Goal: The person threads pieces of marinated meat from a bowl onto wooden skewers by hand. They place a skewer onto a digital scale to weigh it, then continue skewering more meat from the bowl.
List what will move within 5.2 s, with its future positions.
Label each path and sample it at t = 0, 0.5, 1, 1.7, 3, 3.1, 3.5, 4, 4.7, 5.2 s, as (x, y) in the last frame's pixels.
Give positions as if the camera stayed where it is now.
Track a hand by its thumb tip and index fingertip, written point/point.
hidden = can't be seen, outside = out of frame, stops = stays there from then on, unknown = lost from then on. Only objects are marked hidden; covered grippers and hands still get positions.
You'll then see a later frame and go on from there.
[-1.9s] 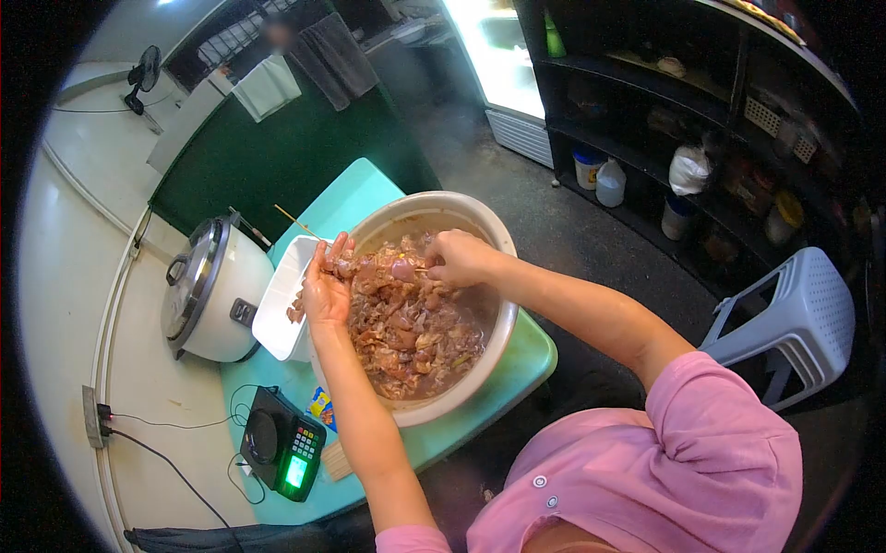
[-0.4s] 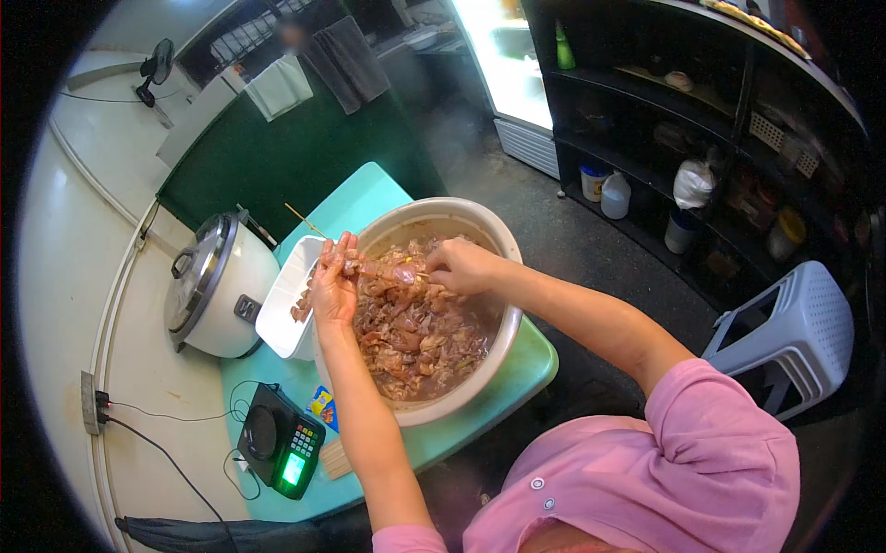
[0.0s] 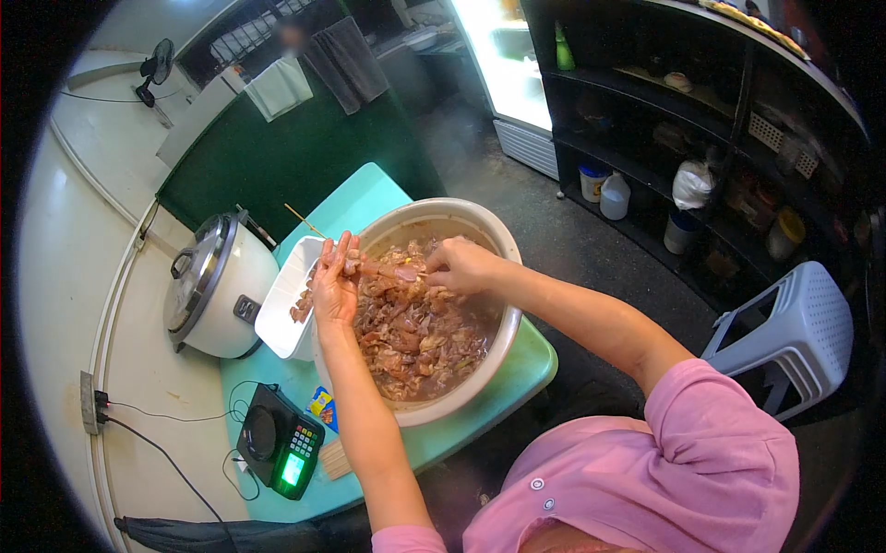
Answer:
left hand: (339, 247)/(328, 235) (323, 245)/(334, 229) (315, 249)/(333, 230) stops

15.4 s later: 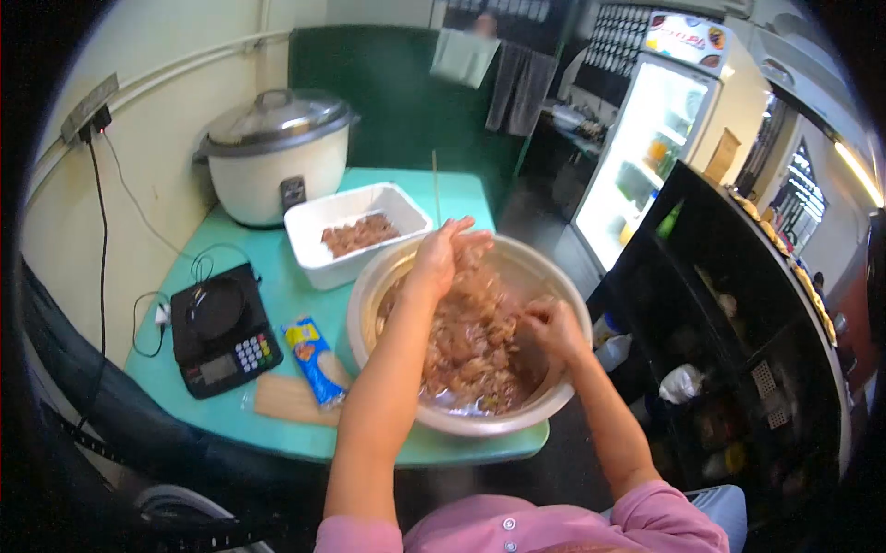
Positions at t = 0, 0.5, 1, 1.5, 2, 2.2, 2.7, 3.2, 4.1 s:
wooden skewer with meat: (487, 288) (485, 284) (488, 280) (496, 283) (495, 280) (491, 279) (493, 274) (497, 271) (493, 245)
left hand: (452, 216)/(472, 219) (458, 212)/(469, 215) (476, 231)/(480, 227) (479, 228)/(482, 232) (479, 234)/(480, 229) (479, 237)/(478, 225) (491, 243)/(481, 220) (490, 235)/(494, 237) (466, 253)/(463, 237)
right hand: (525, 317)/(523, 309) (521, 313)/(522, 308) (524, 311)/(524, 309) (523, 318)/(522, 313) (522, 324)/(522, 317) (520, 322)/(520, 316) (521, 319)/(520, 313) (524, 317)/(525, 312) (525, 286)/(525, 282)

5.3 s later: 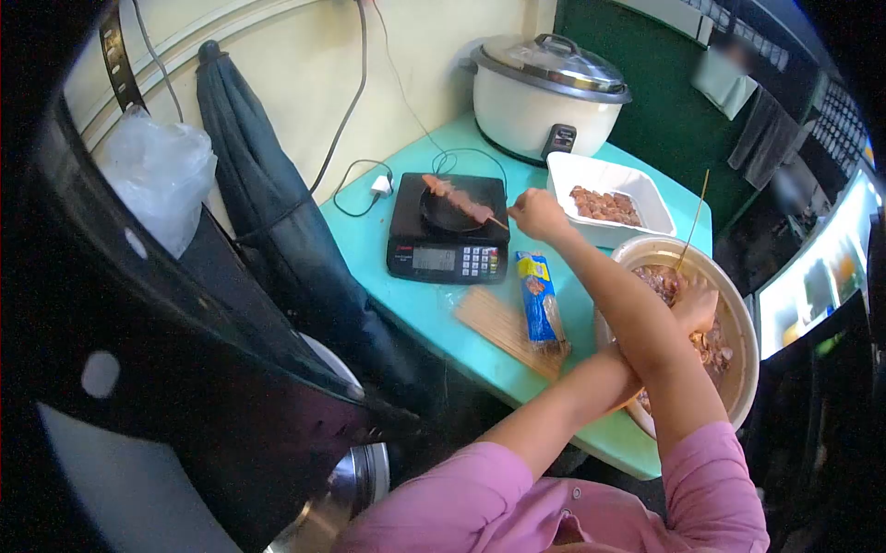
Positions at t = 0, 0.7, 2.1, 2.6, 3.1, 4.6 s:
wooden skewer with meat: (462, 202) (463, 201) (463, 201) (463, 201) (463, 201) (742, 263)
left hand: (710, 312)/(711, 290) (708, 314)/(706, 297) (707, 314)/(705, 297) (707, 315)/(705, 297) (708, 313)/(706, 297) (753, 280)/(755, 286)
right hand: (512, 207)/(520, 208) (537, 210)/(541, 209) (539, 217)/(541, 212) (540, 217)/(539, 212) (525, 213)/(530, 214) (735, 322)/(729, 320)

